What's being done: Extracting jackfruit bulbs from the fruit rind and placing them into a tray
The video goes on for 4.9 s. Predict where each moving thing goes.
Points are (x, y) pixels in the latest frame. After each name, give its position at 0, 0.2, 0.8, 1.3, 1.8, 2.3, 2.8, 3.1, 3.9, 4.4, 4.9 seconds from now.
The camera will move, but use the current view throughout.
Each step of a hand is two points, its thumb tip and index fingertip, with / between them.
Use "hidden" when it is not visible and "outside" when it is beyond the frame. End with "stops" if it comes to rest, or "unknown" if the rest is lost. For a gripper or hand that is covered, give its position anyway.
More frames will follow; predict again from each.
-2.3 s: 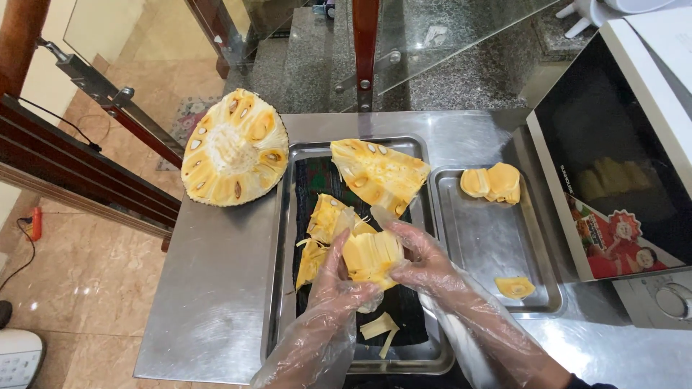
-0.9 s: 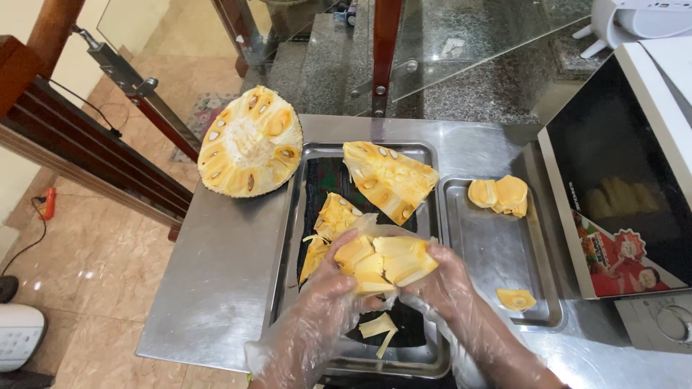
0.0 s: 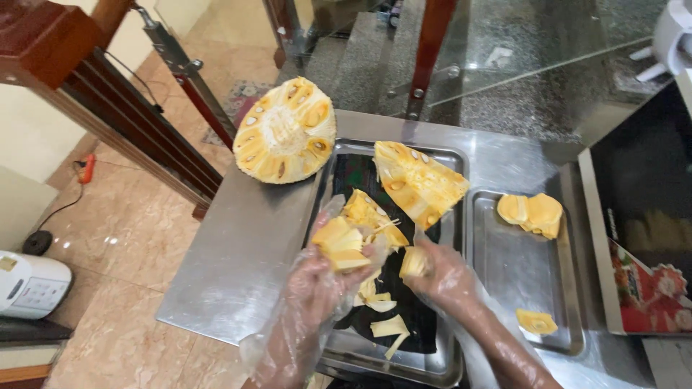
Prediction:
jackfruit bulb chunk with pale fibres: (342, 244) (348, 241) (365, 247) (368, 239) (372, 237) (379, 234) (370, 231) (371, 231) (371, 225) (363, 224) (372, 228)
pale fibrous jackfruit piece: (414, 264) (406, 269) (408, 283) stops
left hand: (331, 263)/(334, 207) (341, 268)/(334, 212) (360, 273)/(351, 216) (362, 259)/(352, 211) (362, 239)/(353, 204) (365, 222)/(356, 210) (365, 229)/(362, 213) (369, 232)/(363, 210) (377, 232)/(362, 206) (377, 231)/(354, 206) (380, 233)/(361, 207)
right hand: (406, 278)/(418, 239) (400, 286)/(408, 244) (429, 256)/(430, 235) (400, 273)/(394, 246) (398, 253)/(391, 240) (395, 248)/(393, 215) (393, 252)/(394, 220) (393, 250)/(392, 216) (398, 242)/(391, 213) (386, 248)/(377, 213) (397, 247)/(379, 216)

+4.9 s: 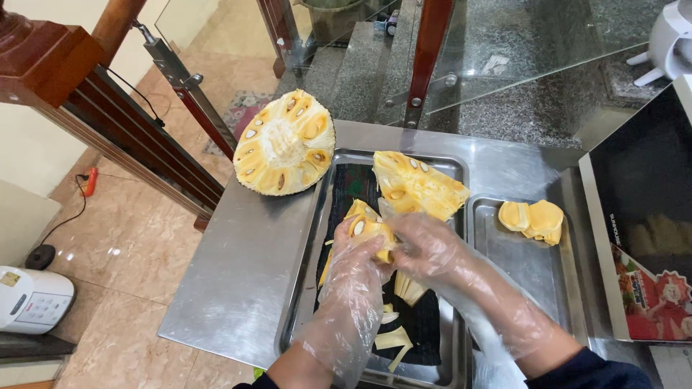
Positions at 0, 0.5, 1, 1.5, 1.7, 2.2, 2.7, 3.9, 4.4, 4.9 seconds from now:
jackfruit bulb chunk with pale fibres: (372, 234) (373, 230) (376, 229) (375, 228) (375, 228) (384, 235) (375, 236) (379, 215) (392, 217) (391, 223)
left hand: (380, 239)/(361, 214) (382, 234)/(362, 211) (384, 236)/(368, 206) (387, 227)/(369, 205) (389, 223)/(372, 203) (388, 234)/(374, 208) (367, 232)/(371, 198) (406, 236)/(374, 188) (398, 243)/(390, 215) (391, 236)/(392, 210)
right hand: (398, 252)/(379, 222) (397, 248)/(386, 226) (402, 248)/(390, 218) (397, 243)/(384, 218) (395, 243)/(386, 219) (420, 236)/(401, 225) (436, 221)/(428, 212) (392, 213)/(394, 184) (399, 219)/(395, 197) (412, 227)/(400, 209)

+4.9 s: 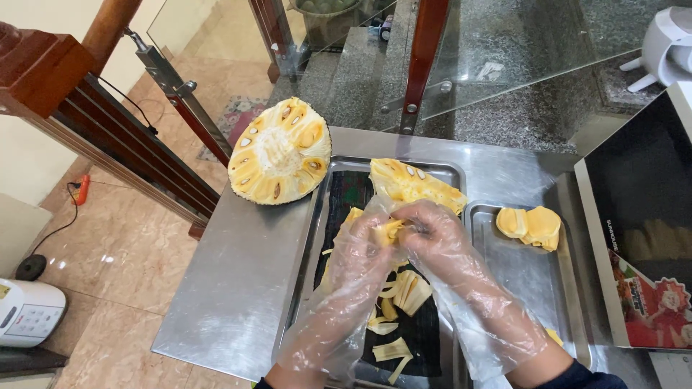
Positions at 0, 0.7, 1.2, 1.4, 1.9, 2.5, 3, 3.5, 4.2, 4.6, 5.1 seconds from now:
jackfruit bulb chunk with pale fibres: (387, 231) (394, 221) (380, 236) (378, 239) (372, 237) (370, 246) (355, 227) (361, 225) (372, 221) (381, 219) (372, 225)
left hand: (387, 245)/(388, 218) (391, 248)/(400, 231) (375, 250)/(366, 212) (389, 259)/(379, 217) (378, 258)/(373, 221) (372, 253)/(357, 216) (351, 231)/(339, 204) (344, 209)/(343, 198) (345, 226)/(361, 223) (373, 245)/(359, 215) (405, 247)/(359, 212)
right hand: (408, 234)/(396, 217) (396, 231)/(403, 212) (399, 238)/(403, 208) (401, 241)/(403, 222) (391, 246)/(382, 237) (422, 232)/(427, 227) (391, 264)/(390, 268) (378, 285)/(367, 250) (393, 244)/(398, 234) (408, 236)/(410, 222) (397, 242)/(401, 228)

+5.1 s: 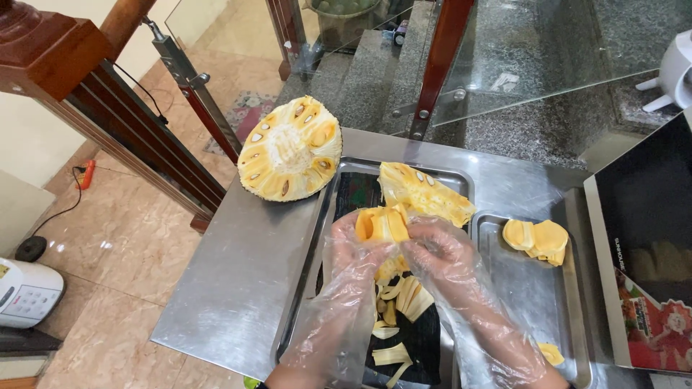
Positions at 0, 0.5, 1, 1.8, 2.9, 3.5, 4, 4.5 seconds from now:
jackfruit bulb chunk with pale fibres: (382, 226) (385, 227) (383, 230) (387, 237) (397, 251) (370, 238) (372, 263) (387, 275)
yellow jackfruit bulb: hidden hidden hidden hidden (414, 234) (413, 231) (424, 224) (408, 233)
left hand: (414, 250)/(368, 213) (402, 251)/(368, 203) (397, 235)/(377, 211) (381, 249)/(377, 220) (396, 264)/(394, 234) (385, 248)/(365, 216) (374, 233)/(380, 230) (392, 239)/(404, 233)
right hand: (405, 244)/(410, 231) (410, 242)/(410, 229) (405, 252)/(406, 237) (400, 254)/(404, 214) (415, 255)/(410, 216) (426, 245)/(424, 208) (432, 243)/(440, 204) (411, 256)/(419, 222)

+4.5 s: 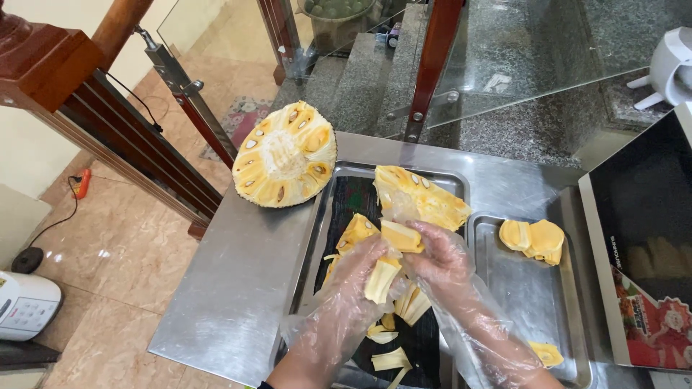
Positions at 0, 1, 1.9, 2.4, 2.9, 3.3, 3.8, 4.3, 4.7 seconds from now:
jackfruit bulb chunk with pale fibres: (381, 279) hidden hidden hidden (330, 270) (338, 276) hidden hidden hidden
yellow jackfruit bulb: (401, 237) (382, 239) (387, 247) (374, 245) (339, 233) (349, 238) (367, 243) (373, 246) (379, 250)
left hand: (384, 243)/(397, 237) (390, 254)/(378, 228) (411, 247)/(408, 244) (371, 252)/(365, 230) (333, 245)/(321, 223) (334, 242)/(338, 231) (367, 257)/(358, 237) (381, 262)/(379, 257) (382, 266)/(383, 246)
right hand: (405, 260)/(411, 225) (415, 243)/(417, 220) (406, 251)/(401, 239) (420, 245)/(419, 236) (388, 292)/(385, 289) (382, 302)/(380, 304) (404, 244)/(391, 230) (400, 247)/(386, 237) (405, 254)/(397, 246)

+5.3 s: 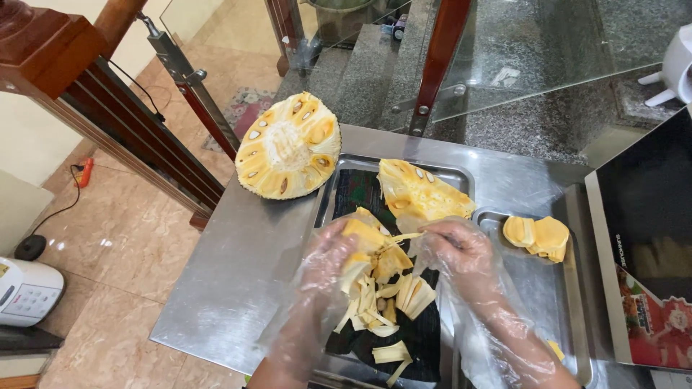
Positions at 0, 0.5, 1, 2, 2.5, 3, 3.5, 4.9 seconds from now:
jackfruit bulb chunk with pale fibres: (353, 270) (337, 262) (336, 260) (386, 285) (399, 293) (389, 289) (389, 259) (392, 245)
yellow jackfruit bulb: (363, 233) (346, 225) (347, 223) (404, 256) (423, 257) (503, 222) (495, 214) (495, 222)
left hand: (357, 238)/(348, 222) (340, 241)/(334, 225) (336, 226)/(337, 218) (390, 258)/(395, 234) (413, 258)/(415, 238) (399, 256)/(402, 234) (404, 234)/(402, 219) (384, 221)/(392, 222)
right hand: (427, 239)/(421, 234) (387, 292)/(381, 295) (427, 287)/(417, 297) (420, 257)/(418, 235) (431, 272)/(425, 259) (504, 233)/(507, 227) (501, 223)/(504, 219) (412, 257)/(411, 247)

